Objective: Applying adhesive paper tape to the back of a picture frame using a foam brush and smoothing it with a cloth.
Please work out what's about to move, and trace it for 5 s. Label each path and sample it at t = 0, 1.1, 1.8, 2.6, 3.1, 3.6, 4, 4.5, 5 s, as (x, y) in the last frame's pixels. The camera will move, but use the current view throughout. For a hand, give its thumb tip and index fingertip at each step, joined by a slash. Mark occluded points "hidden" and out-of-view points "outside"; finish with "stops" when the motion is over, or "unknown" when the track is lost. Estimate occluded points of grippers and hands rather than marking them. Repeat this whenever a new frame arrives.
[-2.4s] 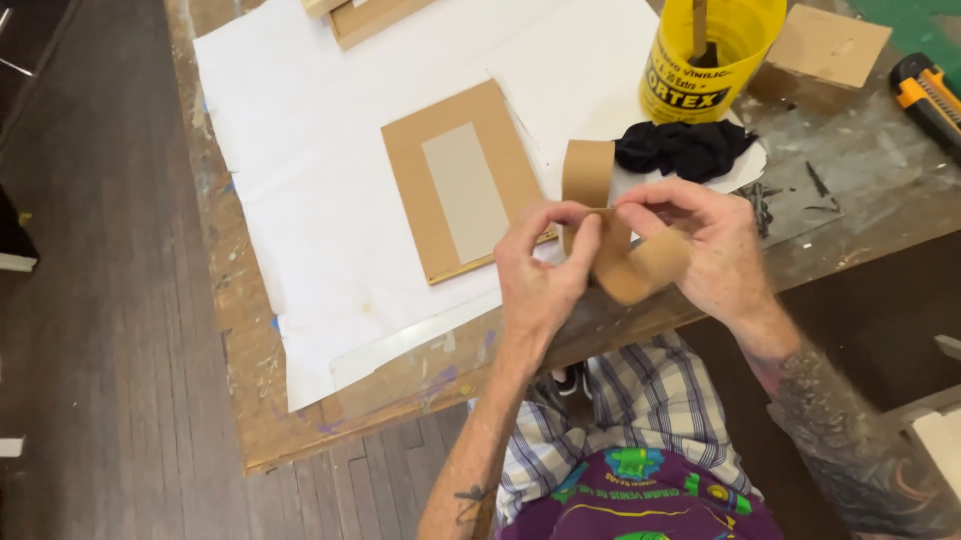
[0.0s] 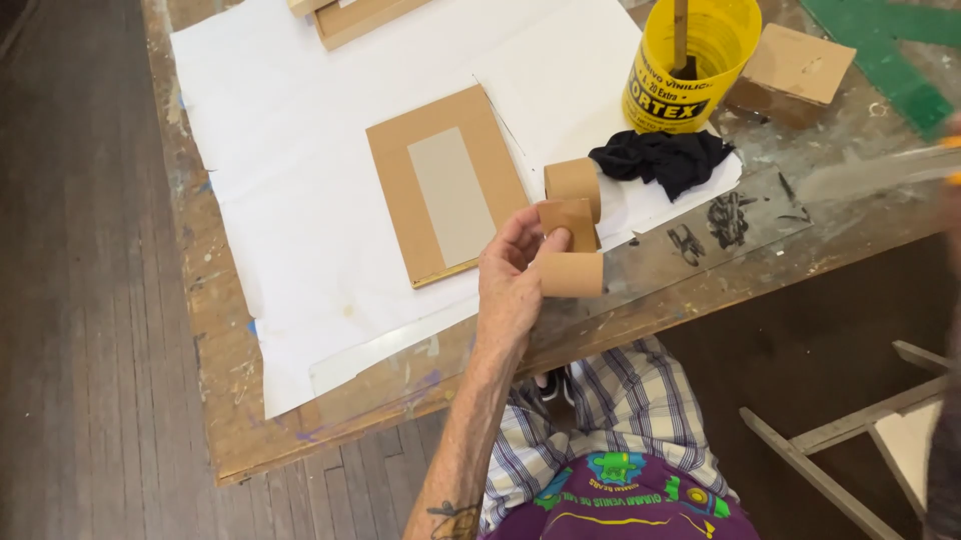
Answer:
brown paper tape strip: (571, 249) (577, 252) (582, 257) (575, 237) (514, 220) (521, 324) (491, 320) (502, 312) (536, 359)
roll of brown paper tape: (572, 183) (572, 183) (572, 183) (572, 183) (572, 183) (558, 199) (569, 66) (573, 59) (573, 59)
black and orange utility knife: (943, 159) (742, 144) (733, 137) (849, 146) (893, 149) (782, 160) stops
left hand: (564, 231)/(563, 209) (584, 242)/(572, 206) (584, 240)/(573, 212) (566, 207)/(571, 183) (496, 186)/(524, 176) (510, 299)/(524, 274) (476, 294)/(463, 272) (490, 291)/(456, 238) (501, 309)/(505, 288)
right hand: (953, 150)/(928, 140) (693, 149)/(678, 156) (696, 144)/(676, 147) unknown

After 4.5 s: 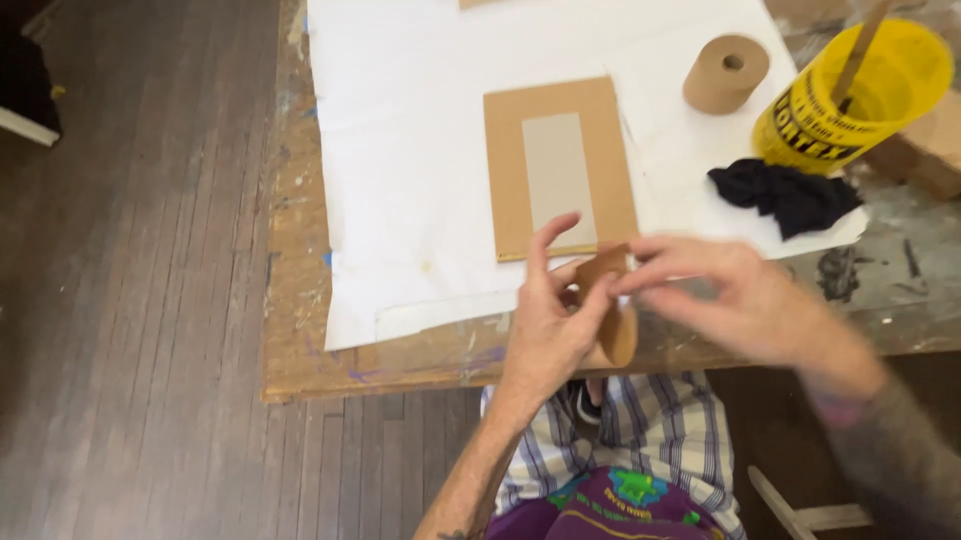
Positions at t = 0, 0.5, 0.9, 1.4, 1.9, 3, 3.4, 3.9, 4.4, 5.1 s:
brown paper tape strip: (611, 307) (636, 363) (683, 380) (690, 365) (672, 387) (672, 413) (659, 362) (655, 303) (666, 301) (666, 301)
foam brush with wooden handle: (859, 57) (859, 57) (859, 57) (859, 57) (859, 57) (859, 57) (859, 57) (859, 57) (858, 62) (905, 80)
left hand: (611, 284)/(581, 223) (622, 303)/(637, 284) (632, 327)/(651, 303) (617, 310)/(641, 294) (569, 345)/(553, 334) (652, 347)/(676, 326) (581, 306)/(599, 286) (568, 309)/(589, 290) (877, 170)/(778, 45) (858, 152)/(819, 42)
right hand: (648, 283)/(615, 276) (628, 327)/(630, 313) (642, 369)/(644, 342) (674, 378)/(686, 358) (744, 289)/(733, 270) (640, 382)/(646, 358) (697, 442)/(707, 413) (710, 318)/(715, 274) (824, 67)/(855, 60) (893, 58)/(929, 47)

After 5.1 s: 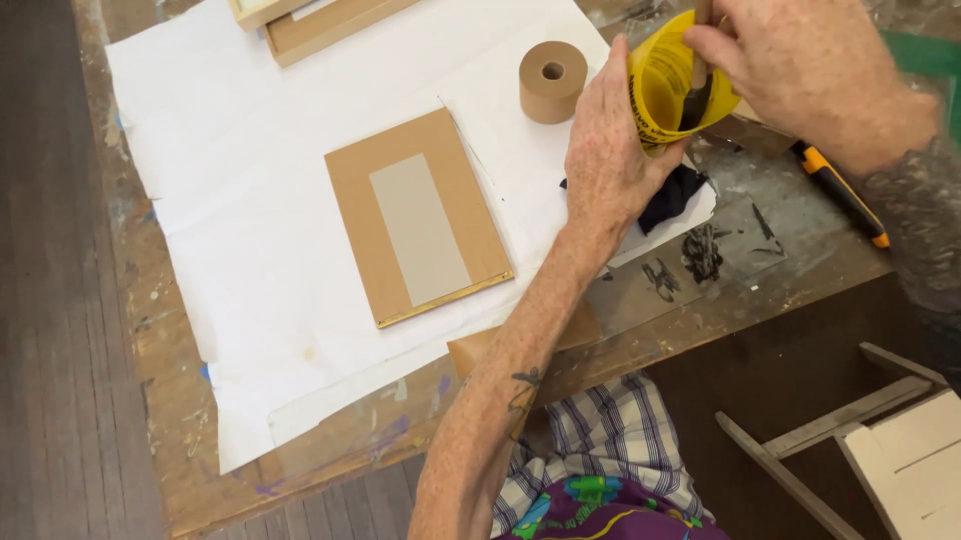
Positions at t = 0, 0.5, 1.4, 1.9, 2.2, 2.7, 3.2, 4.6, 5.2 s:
brown paper tape strip: (526, 342) (526, 342) (486, 368) (463, 377) (487, 366) (483, 361) (490, 364) (499, 372) (488, 373)
foam brush with wooden handle: (701, 63) (619, 171) (442, 404) (483, 385) (547, 360) (461, 420) (565, 363) (365, 428) (357, 423)
left hand: (691, 131)/(616, 40) (579, 240)/(567, 202) (445, 392)/(440, 388) (441, 396)/(419, 364) (443, 392)/(442, 383) (440, 391)/(439, 383) (439, 391)/(438, 385) (612, 387)/(558, 385) (612, 391)/(543, 359)
right hand: (690, 38)/(719, 20) (784, 167)/(759, 158) (511, 349)/(508, 335) (540, 339)/(539, 325) (605, 311)/(603, 306) (533, 366)/(528, 351) (639, 293)/(642, 287) (414, 398)/(404, 373) (409, 393)/(400, 369)

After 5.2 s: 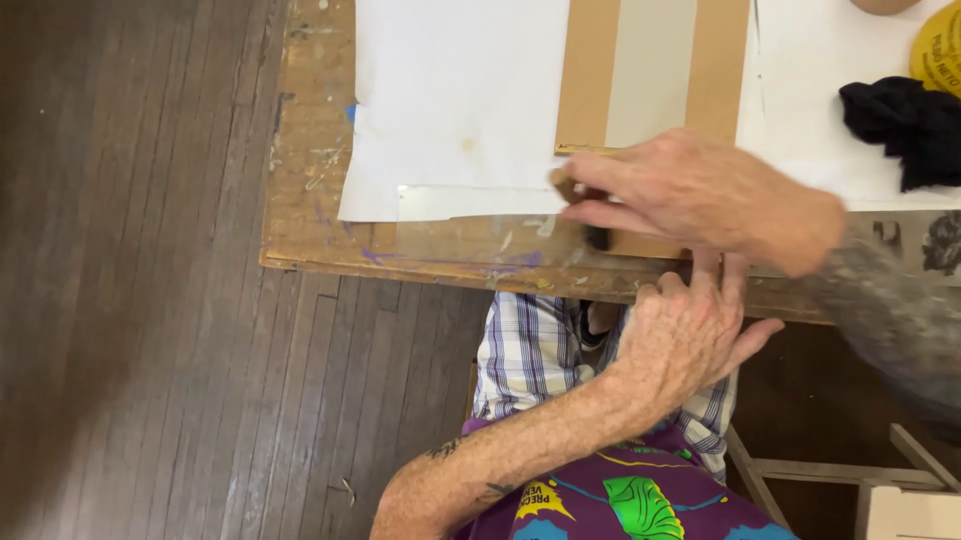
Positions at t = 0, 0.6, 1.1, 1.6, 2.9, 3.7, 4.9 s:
brown paper tape strip: (653, 246) (682, 229) (704, 247) (684, 237) (667, 123) (658, 132) (653, 138)
left hand: (784, 322)/(726, 258) (699, 287)/(728, 234) (688, 273)/(711, 231) (658, 290)/(620, 186) (573, 123)/(578, 56) (575, 122)/(581, 71) (571, 129)/(578, 83)

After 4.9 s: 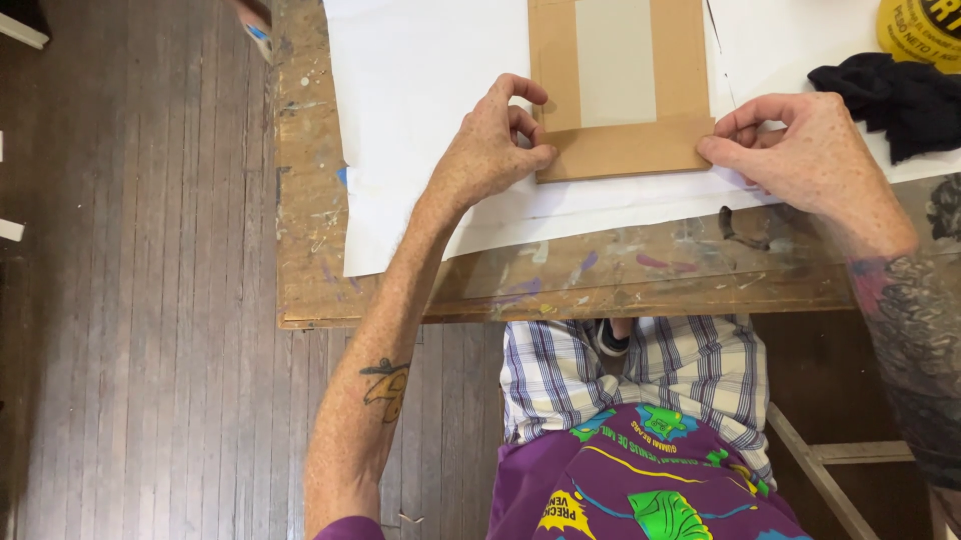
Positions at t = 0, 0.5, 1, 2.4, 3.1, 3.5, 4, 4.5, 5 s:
left hand: (544, 155)/(544, 110) (545, 156)/(546, 110) (542, 157)/(546, 108) (545, 160)/(545, 112) (548, 202)/(536, 197) (546, 203)/(537, 176) (546, 205)/(535, 172) stops
right hand: (699, 144)/(712, 148) (704, 144)/(714, 148) (703, 144)/(715, 149) (704, 150)/(716, 151) (618, 230)/(606, 194) (605, 220)/(586, 209) (592, 222)/(586, 207) (578, 226)/(558, 210) (650, 233)/(644, 210)

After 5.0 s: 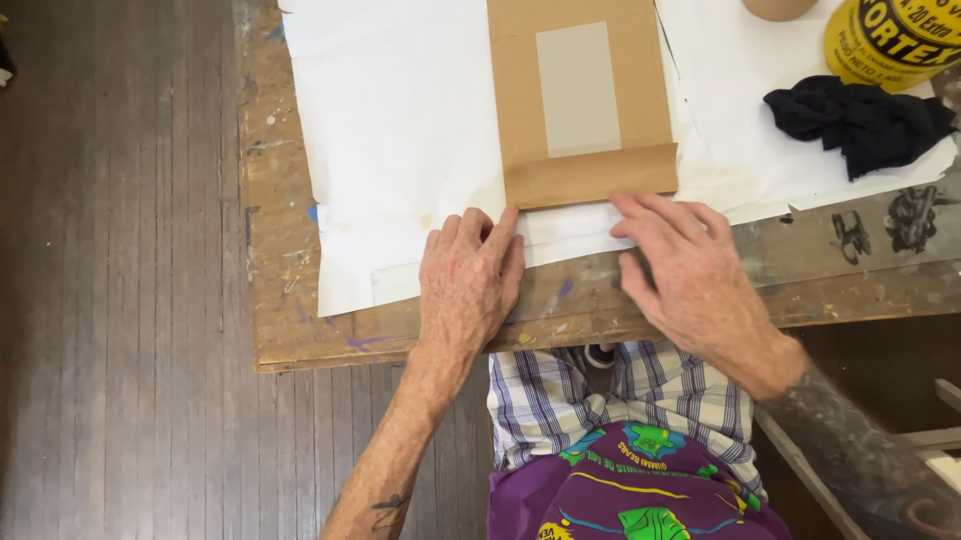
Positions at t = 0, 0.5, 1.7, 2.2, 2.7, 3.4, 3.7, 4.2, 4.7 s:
black cloth: (860, 123) (860, 123) (860, 123) (860, 123) (824, 122) (661, 188) (543, 205) (542, 197) (525, 201)
left hand: (515, 240)/(511, 208) (522, 235)/(515, 210) (572, 358)/(583, 312) (613, 408)/(594, 357) (576, 398)/(582, 368) (601, 312)/(612, 292) (472, 210)/(499, 189) (462, 199)/(493, 180) (468, 188)/(493, 175)
right hand: (622, 260)/(615, 237) (680, 248)/(677, 224) (869, 221)/(889, 207) (773, 370)/(729, 333) (851, 144)/(814, 106) (618, 204)/(605, 176) (523, 232)/(503, 206) (565, 221)/(515, 206) (542, 209)/(506, 197)

